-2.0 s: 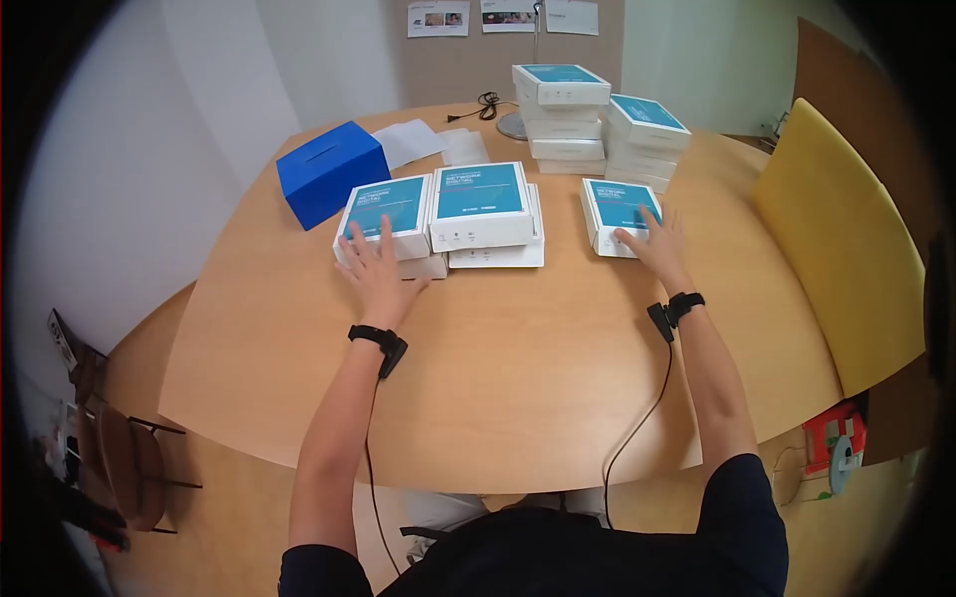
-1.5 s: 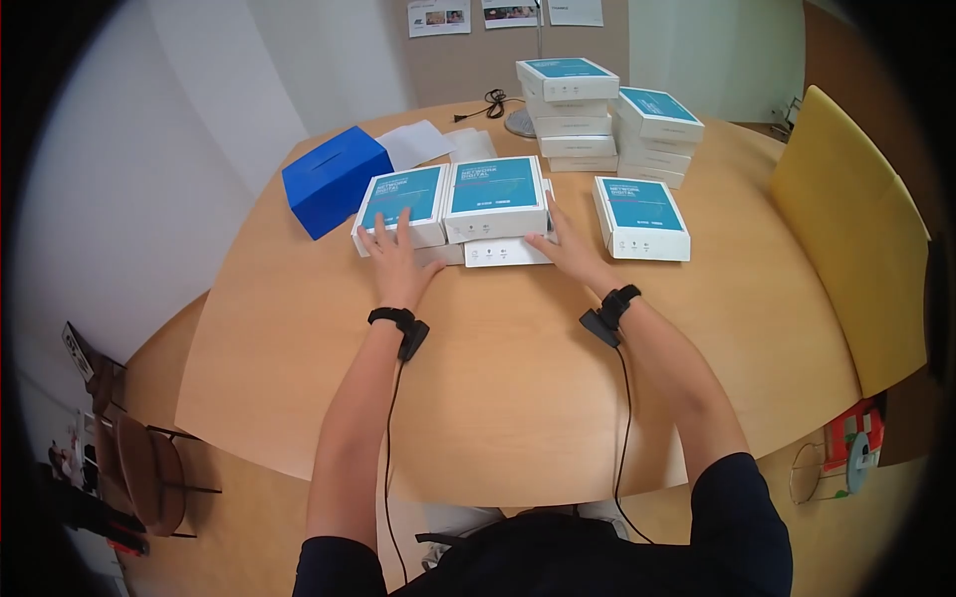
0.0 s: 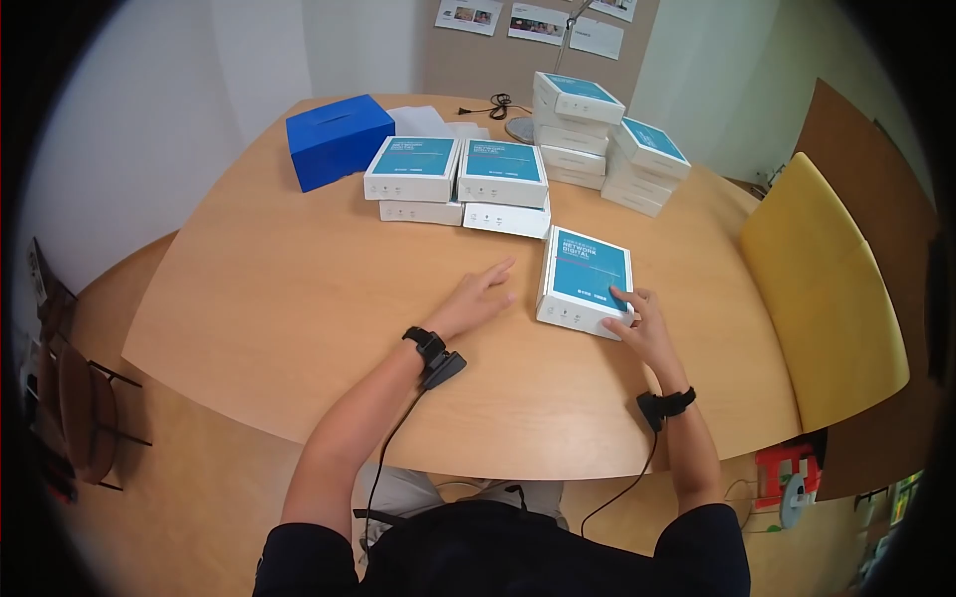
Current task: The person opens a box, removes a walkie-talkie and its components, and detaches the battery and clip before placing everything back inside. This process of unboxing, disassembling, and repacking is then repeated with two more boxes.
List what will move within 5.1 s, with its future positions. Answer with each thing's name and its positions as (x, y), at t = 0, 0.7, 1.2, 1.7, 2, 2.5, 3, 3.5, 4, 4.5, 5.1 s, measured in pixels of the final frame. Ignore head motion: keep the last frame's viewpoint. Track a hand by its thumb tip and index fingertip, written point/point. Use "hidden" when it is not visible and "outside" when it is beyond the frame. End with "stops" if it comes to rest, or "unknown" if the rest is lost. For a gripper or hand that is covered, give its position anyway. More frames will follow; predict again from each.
white box with teal lid: (586, 282) (536, 295) (527, 292) (531, 293) (529, 292) (526, 284) stops
left hand: (513, 298)/(510, 259) (487, 289)/(491, 262) (470, 329)/(479, 259) (482, 345)/(477, 262) (487, 330)/(474, 262) (468, 290)/(466, 257) (481, 303)/(468, 260) (478, 301)/(467, 258) (477, 298)/(467, 257) (468, 290)/(468, 258) (470, 290)/(470, 257)
right hand: (607, 323)/(614, 290) (580, 315)/(574, 294) (572, 290)/(564, 267) (553, 325)/(559, 272) (547, 353)/(546, 286) (569, 315)/(558, 296) (578, 219)/(609, 181) (553, 230)/(559, 233) (571, 227)/(563, 225) (585, 234)/(576, 238) (537, 308)/(539, 268)

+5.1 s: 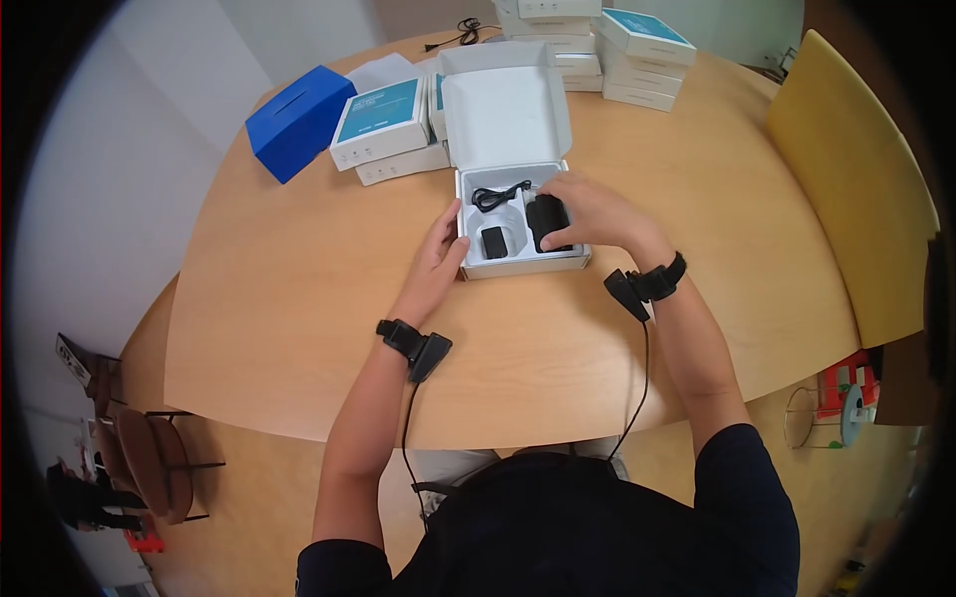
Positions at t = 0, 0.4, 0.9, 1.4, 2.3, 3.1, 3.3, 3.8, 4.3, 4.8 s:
white box with teal lid: (521, 218) (529, 217) (531, 219) (526, 195) stops
black walkie-talkie: (548, 224) (548, 219) (557, 191) (511, 187) (462, 188) (466, 187) (461, 185) (469, 180) (430, 153) (454, 146)
black battery with belt clip: (550, 222) (550, 218) (557, 195) (514, 190) (466, 191) (472, 192) (468, 189) (485, 186) (541, 126) (538, 133)
left hand: (466, 239)/(460, 201) (465, 239)/(459, 202) (465, 234)/(450, 198) (515, 174)/(505, 153) (416, 168)/(462, 167) (424, 166)/(463, 166) (415, 163)/(457, 162) (440, 155)/(463, 154) (398, 151)/(425, 127) (413, 140)/(451, 122)
right hand: (549, 241)/(543, 194) (549, 238)/(540, 199) (552, 180)/(556, 157) (537, 147)/(527, 134) (494, 217)/(492, 221) (496, 214)/(500, 219) (495, 217)/(496, 217) (490, 224)/(493, 168) (561, 137)/(525, 147) (562, 137)/(527, 144)

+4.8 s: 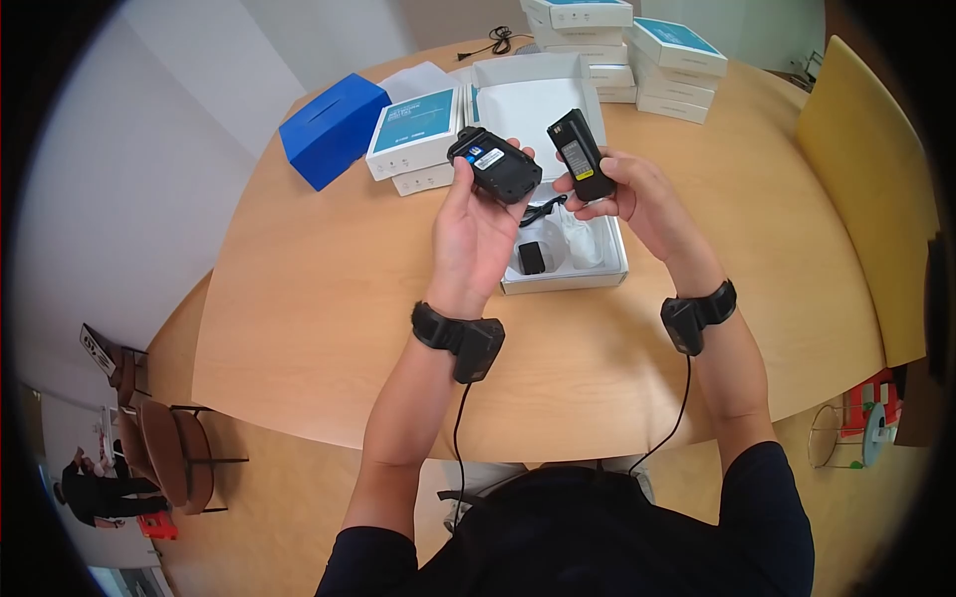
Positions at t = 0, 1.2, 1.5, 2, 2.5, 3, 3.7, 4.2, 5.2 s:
black walkie-talkie: (496, 166) (516, 161) (519, 168) (523, 176) (545, 194) (546, 196) (569, 184) (587, 232) (582, 221)
black battery with belt clip: (581, 155) (546, 191) (540, 195) (534, 197) (547, 197) (547, 199) (572, 185) (589, 231) (585, 218)
left hand: (454, 157)/(492, 139) (511, 163)/(518, 136) (543, 178)/(524, 142) (554, 184)/(525, 154) (574, 196)/(553, 168) (572, 196)/(556, 172) (537, 176)/(553, 175) (507, 224)/(515, 188) (506, 216)/(516, 188)
right hand: (604, 158)/(568, 163) (541, 230)/(552, 160) (536, 234)/(552, 155) (536, 245)/(554, 167) (554, 252)/(539, 134) (553, 249)/(535, 141) (571, 234)/(570, 130) (595, 266)/(575, 193) (587, 257)/(572, 178)

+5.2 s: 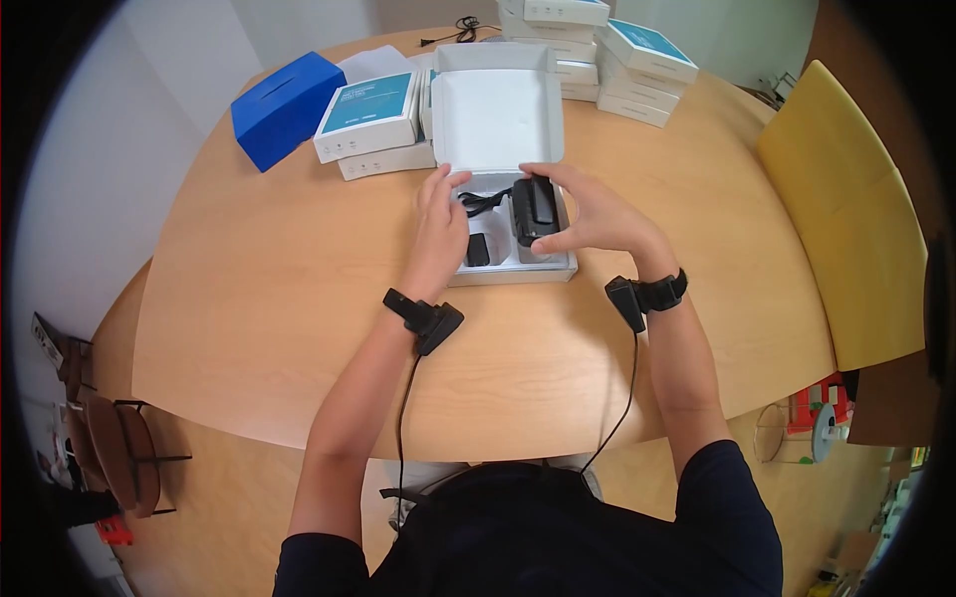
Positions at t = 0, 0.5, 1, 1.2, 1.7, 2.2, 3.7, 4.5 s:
black walkie-talkie: (535, 212) (520, 206) (537, 232) (536, 233) (535, 234) (534, 232) (511, 176) (486, 157)
black battery with belt clip: (538, 209) (523, 205) (540, 231) (539, 231) (538, 232) (537, 230) (520, 190) (497, 176)
left hand: (455, 204)/(468, 176) (487, 168)/(496, 168) (450, 213)/(467, 184) (449, 212)/(467, 183) (450, 215)/(465, 193) (450, 215)/(467, 195) (487, 156)/(522, 155) (503, 151)/(506, 135)
right hand: (538, 249)/(528, 168) (522, 249)/(513, 157) (536, 268)/(525, 201) (529, 238)/(523, 199) (536, 247)/(524, 202) (533, 240)/(520, 201) (536, 157)/(552, 114) (508, 193)/(511, 121)

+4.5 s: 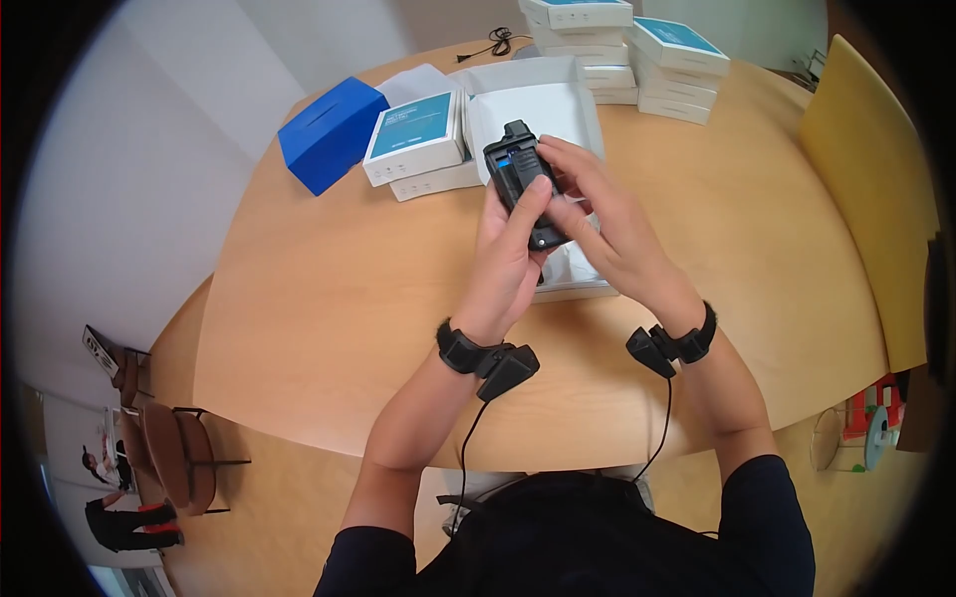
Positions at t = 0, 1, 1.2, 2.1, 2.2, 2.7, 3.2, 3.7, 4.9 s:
black walkie-talkie: (524, 184) (551, 201) (557, 203) (595, 201) (584, 231) (585, 254) stops
black battery with belt clip: (536, 201) (556, 203) (562, 206) (599, 200) (589, 231) (588, 254) (584, 266) (582, 264) hidden
left hand: (539, 178)/(543, 159) (589, 216)/(563, 184) (593, 217)/(566, 184) (516, 173)/(518, 161) (507, 183)/(499, 169) (506, 230)/(495, 195) (505, 230)/(497, 199) (503, 227)/(495, 198) (483, 229)/(493, 212)
right hand: (547, 219)/(545, 146) (543, 261)/(551, 149) (546, 255)/(557, 153) (587, 244)/(579, 162) (586, 269)/(567, 197) (585, 290)/(566, 221) (554, 232)/(553, 217) (563, 223)/(553, 210) (535, 271)/(511, 257)

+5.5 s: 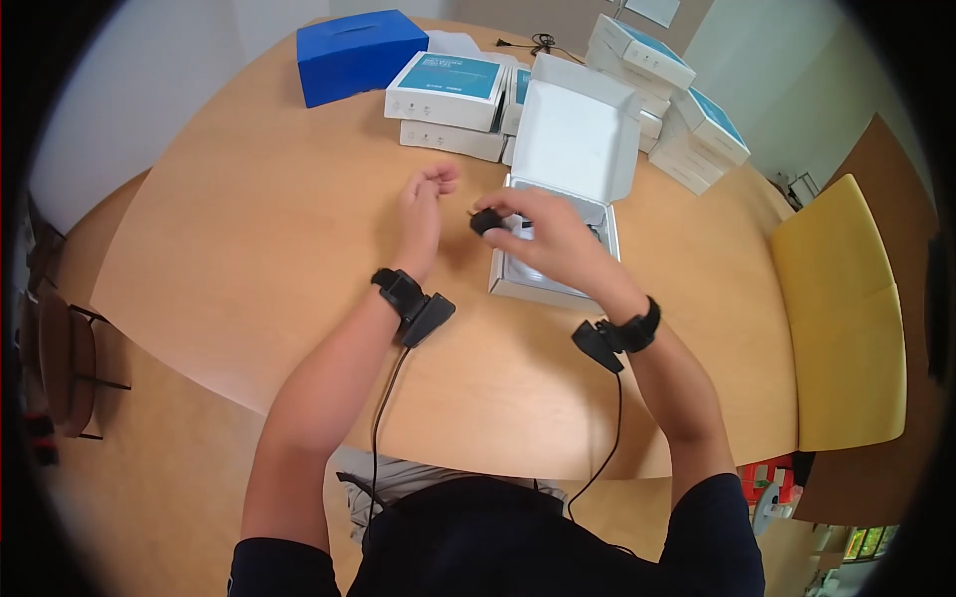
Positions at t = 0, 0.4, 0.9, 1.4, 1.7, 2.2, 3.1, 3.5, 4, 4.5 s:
black power adapter: (485, 221) (456, 244) (460, 234) (534, 228) (525, 265) (534, 270) stops
coiled black USB cable: (540, 213) (540, 213) (540, 213) (540, 213) (540, 213) (541, 217) (604, 165) (614, 182) (612, 193) (588, 179)
left hand: (433, 182)/(450, 166) (414, 179)/(430, 160) (414, 176)/(434, 164) (428, 179)/(445, 166) (431, 181)/(446, 167) (432, 183)/(446, 170) (462, 168)/(462, 154) (613, 198)/(606, 181) (628, 185)/(626, 192) (595, 188)/(589, 170)
right hand: (491, 233)/(484, 208) (456, 245)/(451, 231) (462, 243)/(464, 225) (528, 223)/(538, 199) (525, 258)/(536, 247) (580, 216)/(568, 208) (647, 169)/(632, 176) (656, 175)/(636, 179) (666, 177)/(644, 179) (640, 182)/(630, 182)

